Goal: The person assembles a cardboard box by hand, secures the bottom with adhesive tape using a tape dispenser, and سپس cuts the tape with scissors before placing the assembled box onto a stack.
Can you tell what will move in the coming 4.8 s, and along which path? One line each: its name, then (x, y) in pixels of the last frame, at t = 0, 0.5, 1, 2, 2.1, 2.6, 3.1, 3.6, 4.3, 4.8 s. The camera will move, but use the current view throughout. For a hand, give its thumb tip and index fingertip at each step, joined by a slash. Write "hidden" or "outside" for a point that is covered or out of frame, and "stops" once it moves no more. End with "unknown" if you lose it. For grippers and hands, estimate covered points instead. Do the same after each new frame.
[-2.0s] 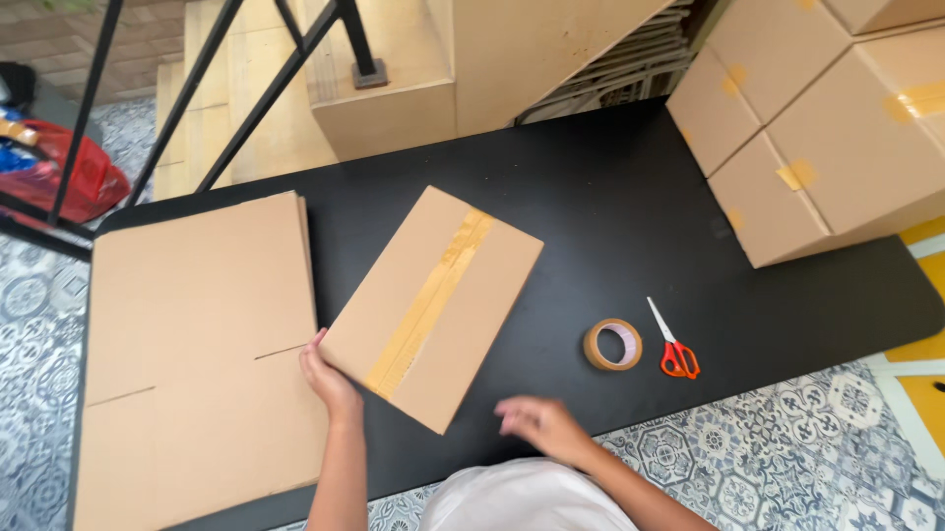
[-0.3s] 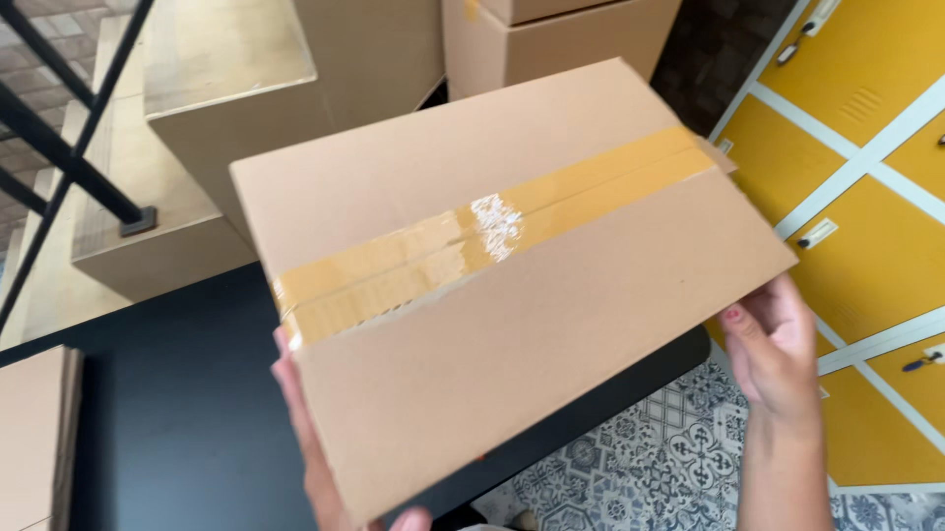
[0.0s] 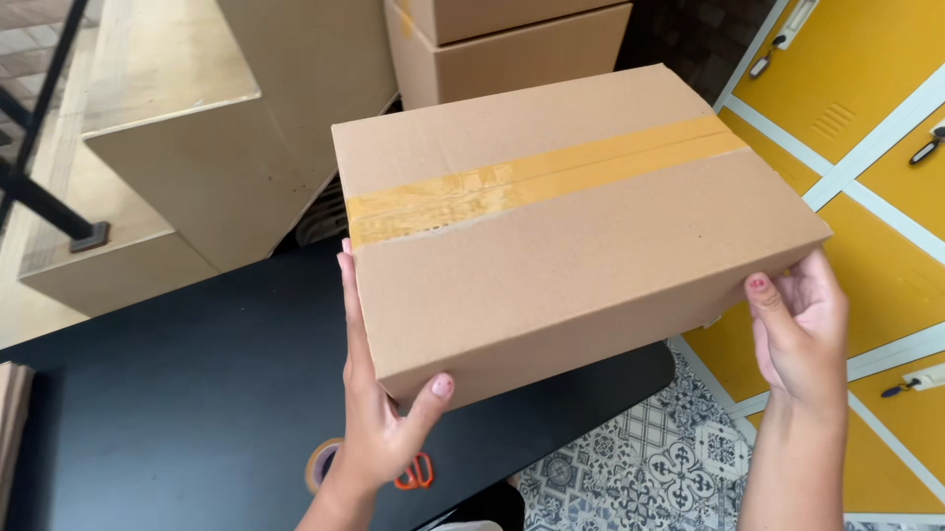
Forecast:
taped cardboard box: (569, 236) (641, 146) (637, 120) (607, 113) (605, 113) (595, 120) (602, 118) (602, 118) hidden hidden
left hand: (447, 372)/(336, 260) (594, 198)/(502, 127) (604, 150)/(517, 94) (587, 132)/(509, 89) (585, 129)/(510, 85) (560, 150)/(493, 122) (479, 358)/(472, 338) outside outside outside
right hand: (756, 280)/(771, 225) (789, 158)/(792, 121) (762, 118)/(759, 85) (717, 119)/(715, 84) (712, 116)/(711, 85) (697, 129)/(699, 103) (598, 271)/(588, 266) (404, 480)/(380, 467) outside outside

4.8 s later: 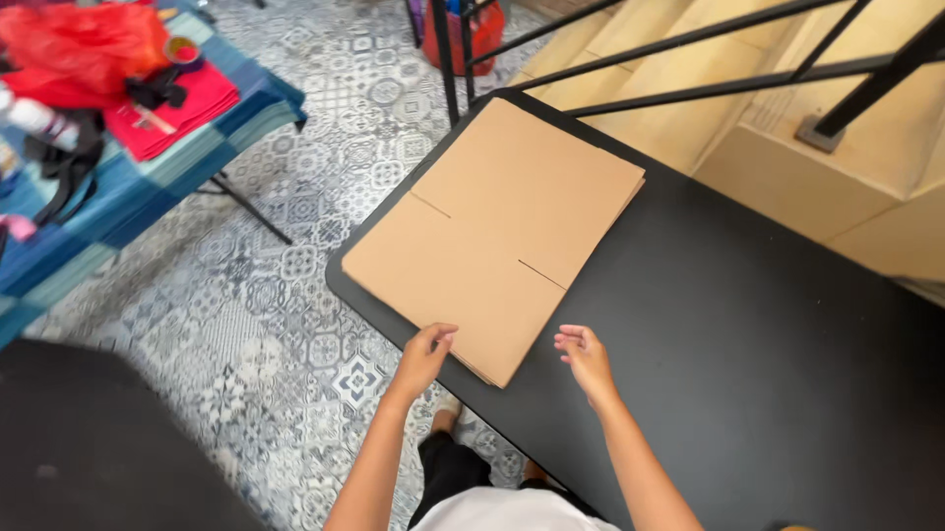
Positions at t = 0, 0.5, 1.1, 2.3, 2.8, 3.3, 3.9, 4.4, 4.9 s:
foldable cardboard box: (495, 236) (497, 233) (489, 232) (505, 239) (491, 238) (686, 306) (836, 444) (903, 472) (887, 434)
left hand: (449, 335)/(458, 327) (385, 259)/(371, 239) (389, 224)/(386, 223) (533, 368)/(494, 325) (486, 354)/(495, 322) (509, 397)/(563, 354) (640, 438)/(690, 395) (686, 386)/(768, 324) (807, 253)/(889, 242)
right hand: (564, 344)/(562, 331) (536, 329)/(556, 324) (535, 334)/(552, 344) (595, 394)/(584, 395) (579, 360)/(570, 360) (792, 356)/(856, 324) outside outside outside/(803, 522)

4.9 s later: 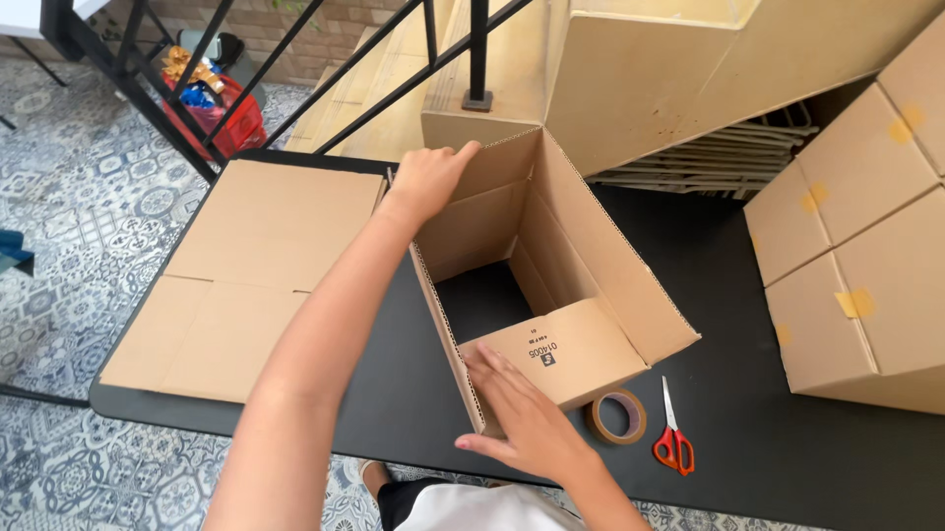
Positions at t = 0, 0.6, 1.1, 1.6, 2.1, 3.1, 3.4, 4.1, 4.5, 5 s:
foldable cardboard box: (532, 280) (502, 288) (474, 282) (504, 292) (488, 283) (488, 283) (490, 287) (496, 288) (501, 293) (491, 294)
brown tape roll: (616, 416) (616, 416) (616, 416) (616, 416) (616, 416) (612, 417) (616, 418) (572, 202) (479, 202) (483, 199)
left hand: (431, 181)/(468, 152) (483, 260)/(494, 244) (385, 321)/(365, 260) (482, 346)/(460, 275) (487, 325)/(481, 280) (506, 307)/(499, 265) (508, 309)/(503, 268) (507, 332)/(509, 281) (484, 326)/(493, 300) (438, 179)/(435, 167)
right hand: (454, 443)/(464, 366) (386, 396)/(417, 337) (364, 392)/(379, 332) (511, 386)/(494, 379) (556, 347)/(566, 285) (626, 404)/(655, 443) (608, 428)/(632, 466) (550, 238)/(591, 235) (459, 231)/(484, 219) (460, 230)/(490, 214)

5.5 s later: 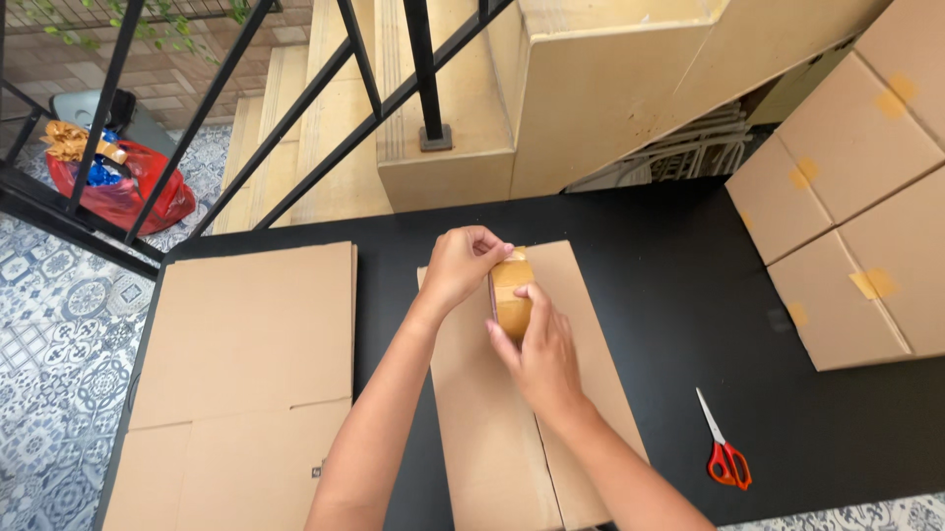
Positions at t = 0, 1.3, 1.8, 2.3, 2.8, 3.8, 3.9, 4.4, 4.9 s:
foldable cardboard box: (524, 386) (524, 386) (524, 386) (524, 386) (524, 386) (542, 374) stops
brown tape roll: (511, 295) (525, 326) (525, 324) (523, 326) (525, 325) (561, 465) (570, 493) outside outside
left hand: (508, 253)/(506, 253) (492, 222)/(487, 236) (492, 232)/(487, 244) (485, 257)/(494, 260) (452, 215)/(464, 201) outside/(516, 440) stops
right hand: (487, 326)/(521, 289) (507, 336)/(532, 302) (507, 338)/(533, 301) (498, 334)/(526, 302) (502, 333)/(527, 302) (536, 454)/(558, 412) (545, 481)/(570, 438) outside outside

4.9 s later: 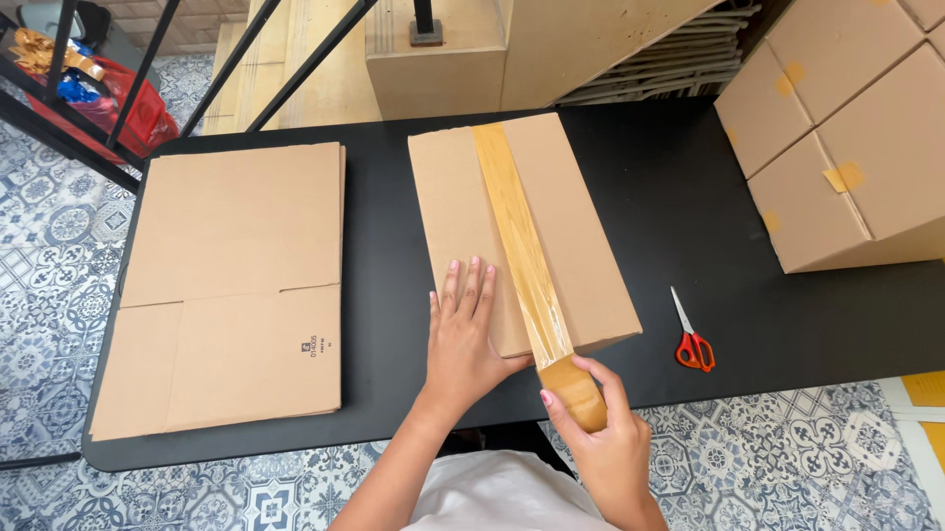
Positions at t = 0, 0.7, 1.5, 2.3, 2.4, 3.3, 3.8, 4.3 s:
brown tape roll: (573, 394) (570, 395) (561, 385) (573, 397) (575, 396) (566, 398) (561, 409) (562, 425)
red-handled scissors: (690, 338) (690, 338) (690, 338) (690, 338) (690, 338) (677, 326) (672, 343) (638, 369)
left hand: (538, 357)/(491, 266) (538, 355)/(493, 266) (523, 155)/(515, 117) (524, 367)/(514, 350) (556, 383)/(515, 357) (559, 364)/(551, 381) (554, 375)/(543, 370) (557, 388)/(547, 385)
right hand: (549, 397)/(577, 365) (543, 399)/(573, 367) (539, 390)/(569, 365) (639, 360)/(642, 342) (655, 332)/(665, 323) (677, 344)/(695, 335) (706, 371)/(679, 341) (667, 394)/(656, 364)

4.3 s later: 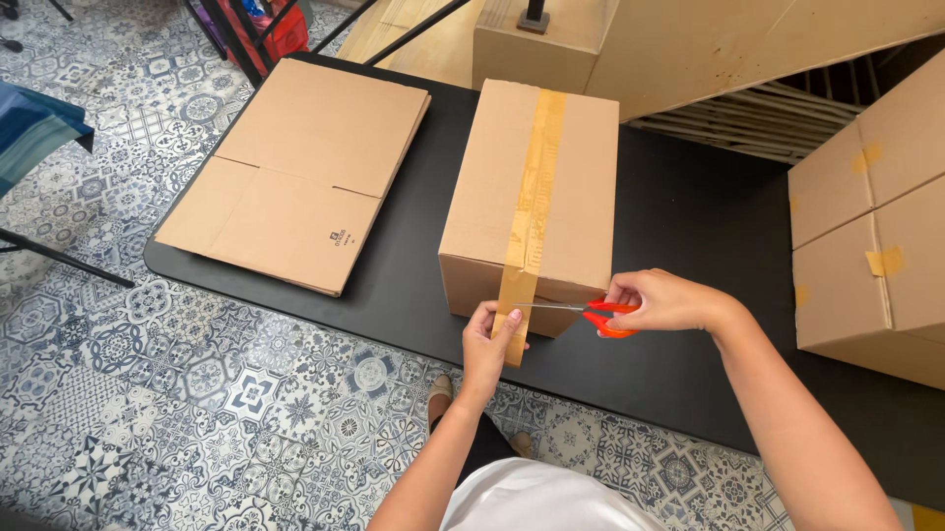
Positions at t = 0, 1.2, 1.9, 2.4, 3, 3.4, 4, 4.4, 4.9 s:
brown tape roll: (509, 336) (509, 359) (519, 363) (579, 408) (599, 332) (597, 342) (590, 355) stops
red-handled scissors: (591, 310) (581, 313) (596, 322) (652, 414) (690, 400) (682, 375) (685, 353) stops
left hand: (519, 311)/(513, 310) (520, 325)/(513, 325) (532, 336)/(525, 336) (608, 390)/(602, 386) (632, 351)/(631, 344) (623, 366)/(633, 345) (566, 347)/(572, 340) (505, 294)/(523, 299) (515, 289)/(518, 295)
right hand: (606, 335)/(610, 317) (595, 328)/(592, 323) (621, 332)/(609, 328) (669, 440)/(658, 422) (681, 420)/(699, 416) (668, 393)/(691, 395) (683, 290)/(689, 278) (547, 251)/(542, 232) (514, 272)/(541, 267)

